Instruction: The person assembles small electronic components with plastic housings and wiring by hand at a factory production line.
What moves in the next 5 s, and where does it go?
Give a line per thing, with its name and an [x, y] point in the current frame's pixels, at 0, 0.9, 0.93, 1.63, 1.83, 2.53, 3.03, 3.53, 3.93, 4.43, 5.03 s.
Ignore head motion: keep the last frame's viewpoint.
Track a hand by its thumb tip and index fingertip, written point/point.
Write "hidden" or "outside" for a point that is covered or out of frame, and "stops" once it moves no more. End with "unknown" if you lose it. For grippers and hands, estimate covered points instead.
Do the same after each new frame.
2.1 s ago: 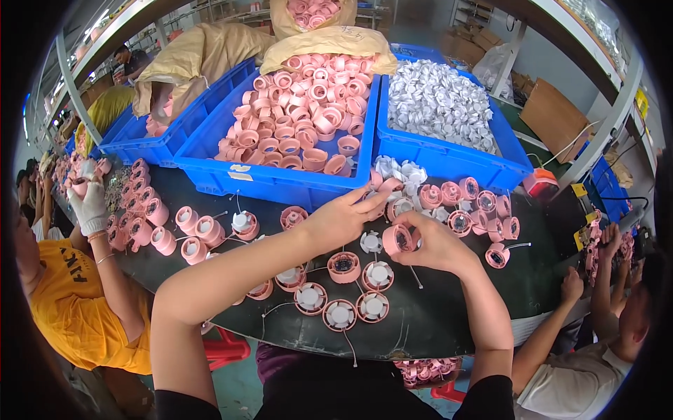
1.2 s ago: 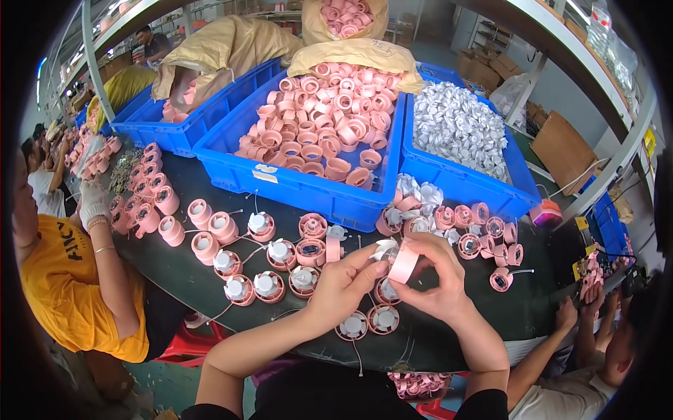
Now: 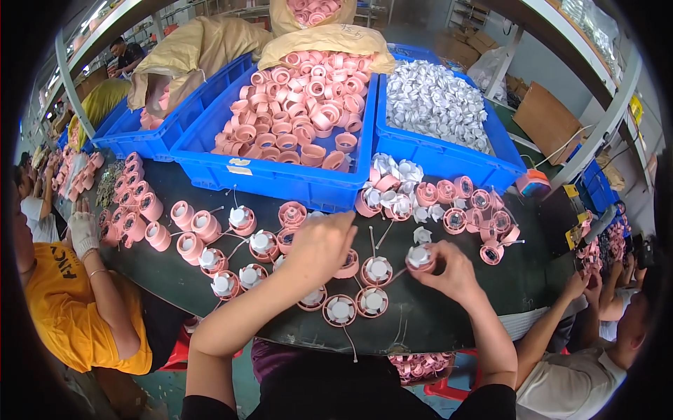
pink round motor housing with wire: [421, 262] [382, 282] stops
white plastic fan impeller: [419, 256] [383, 280] stops
pink round motor housing with wire: [313, 233] [313, 233] [313, 233] [320, 224] [326, 222] [321, 235] [322, 261] [320, 260] [334, 249] [352, 241] [350, 238]
white plastic fan impeller: [316, 217] hidden hidden [258, 237] [277, 240] [310, 252] [302, 253] [303, 252] [318, 246] [354, 236] [351, 233]
pink round motor housing with wire: [292, 214] [292, 214] [292, 214] [292, 214] [292, 214] [292, 214] [292, 214] [292, 214] [292, 214] [292, 214] [298, 201]
pink round motor housing with wire: hidden hidden hidden [395, 208] [395, 208] [395, 208] [395, 208] [395, 208] [395, 208] [395, 208] [375, 208]
left hand: [351, 232]/[350, 215] [294, 211]/[282, 203] [297, 210]/[285, 200] [258, 241]/[256, 226] [281, 253]/[278, 239] [314, 267]/[313, 254] [306, 271]/[301, 254] [305, 270]/[299, 242] [316, 272]/[312, 237] [296, 210]/[276, 213] [308, 207]/[293, 186]
right hand: [416, 275]/[430, 258] [383, 216]/[387, 194] [382, 217]/[386, 195] [319, 238]/[325, 217] [332, 229]/[347, 222] [332, 256]/[329, 222] [327, 282]/[321, 240] [325, 279]/[319, 239] [330, 272]/[331, 229] [355, 255]/[360, 224] [377, 227]/[381, 195]

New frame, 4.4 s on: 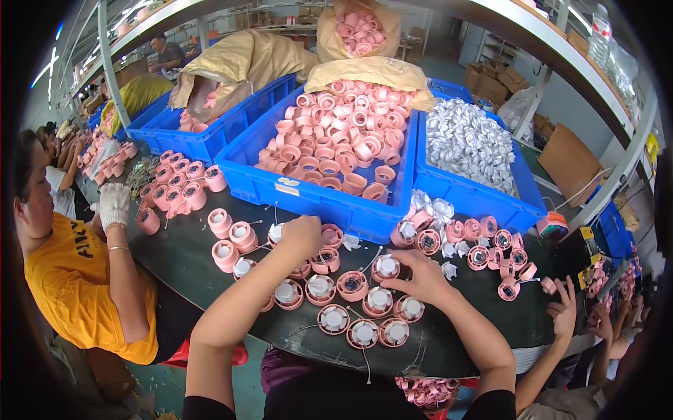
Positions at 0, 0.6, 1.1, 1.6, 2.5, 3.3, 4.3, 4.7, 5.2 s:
pink round motor housing with wire: [330, 235] [339, 226] [316, 226] [338, 251] [376, 276] [378, 315] [344, 330] [351, 334] [257, 305]
pink round motor housing with wire: [428, 241] [410, 240] [430, 241] [398, 264] [435, 267] [409, 286] [375, 292] [371, 288] [254, 263]
white plastic fan impeller: hidden hidden hidden hidden hidden [403, 268] [355, 283] [355, 279] [248, 262]
left hand: [333, 235]/[313, 234] [347, 233]/[334, 211] [331, 234]/[312, 205] [344, 253]/[337, 229] [397, 267]/[392, 266] [404, 288]/[402, 276] [352, 300]/[358, 282] [358, 301]/[356, 272] [261, 282]/[248, 253]
right hand: [385, 283]/[393, 254] [407, 258]/[414, 230] [426, 256]/[430, 231] [396, 280]/[401, 246] [432, 279]/[436, 263] [396, 288]/[401, 258] [354, 318]/[372, 270] [357, 308]/[367, 268] [366, 274]/[374, 241]

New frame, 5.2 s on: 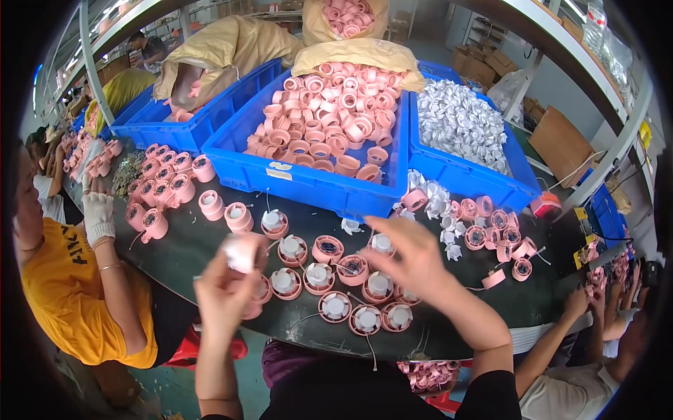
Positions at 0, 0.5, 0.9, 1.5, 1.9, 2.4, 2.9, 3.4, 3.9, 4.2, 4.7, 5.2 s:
pink round motor housing with wire: [252, 298] [240, 293] [230, 288] [269, 288] [276, 299] [285, 298] [287, 300] [290, 298] [291, 298] [290, 294] [286, 297] [281, 291]
pink round motor housing with wire: [246, 253] [206, 245] stops
white plastic fan impeller: [240, 253] [201, 239] stops
white plastic fan impeller: [351, 225] [351, 225] [344, 230] [285, 284] [278, 280] [292, 285] [300, 303] [301, 302] [308, 300] [310, 297] [299, 298] [292, 289]
left hand: [255, 273]/[239, 244] [210, 250]/[184, 222] [200, 256]/[235, 249] [294, 300]/[256, 248] [299, 296]/[278, 269] [290, 307]/[282, 263] [297, 314]/[280, 262] [293, 309]/[283, 259] [296, 309]/[285, 258] [293, 304]/[286, 253] [287, 305]/[278, 255] [292, 300]/[268, 251]
right hand: [365, 257]/[372, 222] [410, 223]/[414, 221] [356, 234]/[355, 230] [305, 277]/[297, 279] [300, 294]/[290, 257] [318, 307]/[306, 268] [327, 316]/[315, 281] [323, 316]/[313, 281] [329, 312]/[321, 279] [330, 310]/[325, 281] [322, 314]/[317, 288] [309, 307]/[302, 276]

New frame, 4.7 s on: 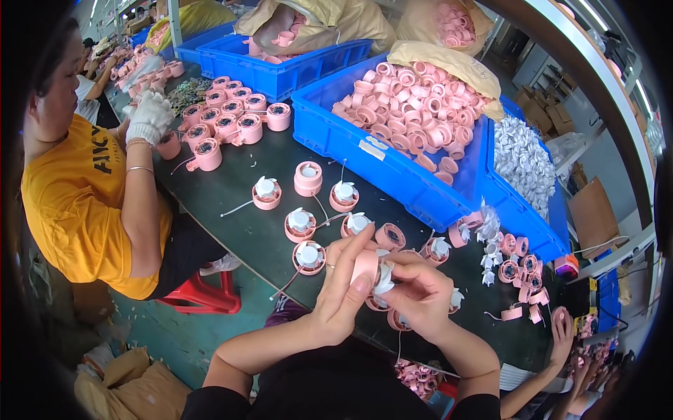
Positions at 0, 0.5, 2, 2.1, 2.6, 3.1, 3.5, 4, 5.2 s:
pink round motor housing with wire: [365, 271] [360, 264] [491, 295] [502, 293] [491, 283] [458, 276] [458, 263] [441, 274] [477, 273]
white plastic fan impeller: [384, 275] [371, 265] hidden hidden hidden hidden hidden hidden hidden
white plastic fan impeller: hidden hidden [492, 276] [490, 275] [477, 268] [438, 258] [441, 262] [435, 256] [468, 265]
left hand: [366, 279]/[367, 228] [365, 276]/[353, 221] [469, 288]/[488, 270] [469, 290]/[486, 278] [461, 253]/[467, 262] [418, 223]/[433, 247] [425, 241]/[442, 241] [410, 250]/[430, 245] [451, 279]/[450, 245]
right hand: [381, 297]/[390, 270] [368, 287]/[377, 255] [471, 306]/[489, 285] [481, 302]/[499, 281] [459, 293]/[484, 266] [427, 291]/[452, 258] [424, 278]/[452, 242] [409, 288]/[440, 254] [455, 280]/[477, 258]

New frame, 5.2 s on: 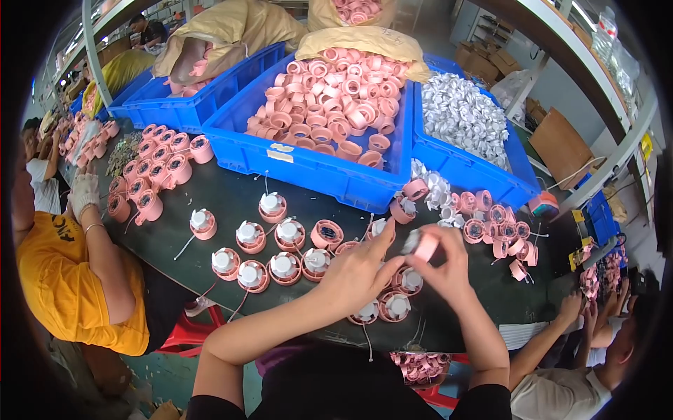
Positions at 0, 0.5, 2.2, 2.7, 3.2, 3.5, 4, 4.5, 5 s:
white plastic fan impeller: [412, 243] [427, 254] stops
pink round motor housing with wire: [403, 210] [402, 210] [385, 254] [358, 255] [340, 265] [340, 270] [334, 271] [213, 196] [242, 212]
white plastic fan impeller: hidden hidden [364, 210] [325, 252] [319, 258] [321, 264] [316, 265] [286, 243] [261, 223]
left hand: [397, 261]/[389, 226] [383, 248]/[381, 226] [363, 216]/[360, 203] [325, 251]/[348, 228] [325, 258]/[351, 218] [319, 246]/[349, 215] [340, 257]/[334, 217] [228, 204]/[215, 179] [238, 189]/[235, 177]
right hand: [410, 259]/[426, 231] [400, 213]/[414, 201] [385, 272]/[376, 246] [351, 285]/[355, 238] [339, 292]/[340, 247] [339, 295]/[339, 251] [329, 293]/[336, 247] [405, 193]/[404, 167] [410, 215]/[418, 184]

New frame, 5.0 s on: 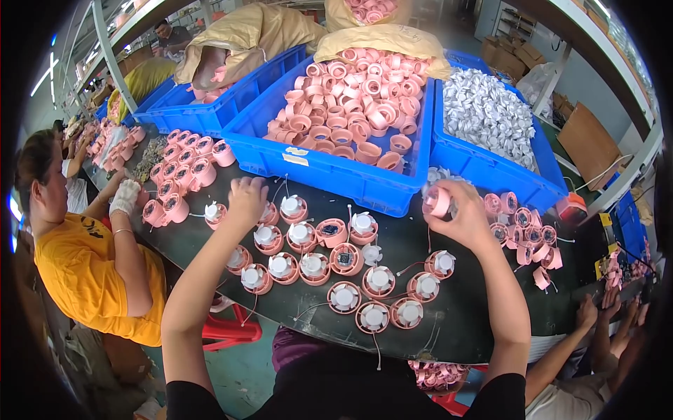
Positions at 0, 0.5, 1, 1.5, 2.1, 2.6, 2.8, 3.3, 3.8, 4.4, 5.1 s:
white plastic fan impeller: [277, 225] [261, 209] stops
pink round motor housing with wire: [437, 202] [432, 225] [410, 240] [388, 261] [387, 274] [392, 268] [392, 270] [393, 271] [398, 265] [402, 279] [389, 239]
white plastic fan impeller: [372, 254] [373, 251] [373, 247] [373, 243] [357, 248] [370, 254] [376, 257] [374, 256] [382, 250] [382, 274] [391, 232]
left hand: [261, 190]/[257, 178] [378, 266]/[388, 251] [370, 256]/[381, 244] [364, 229]/[389, 223] [370, 249]/[360, 219] [354, 252]/[367, 219] [363, 259]/[372, 223] [365, 263]/[363, 224] [373, 258]/[362, 214] [373, 254]/[398, 225] [343, 278]/[357, 246]
right hand: [431, 218]/[440, 186] [420, 244]/[427, 205] [401, 261]/[407, 220] [376, 284]/[384, 235] [376, 291]/[387, 251] [380, 281]/[393, 244] [380, 283]/[392, 245] [379, 284]/[391, 248] [383, 277]/[400, 241] [381, 301]/[397, 257] [402, 263]/[411, 244]

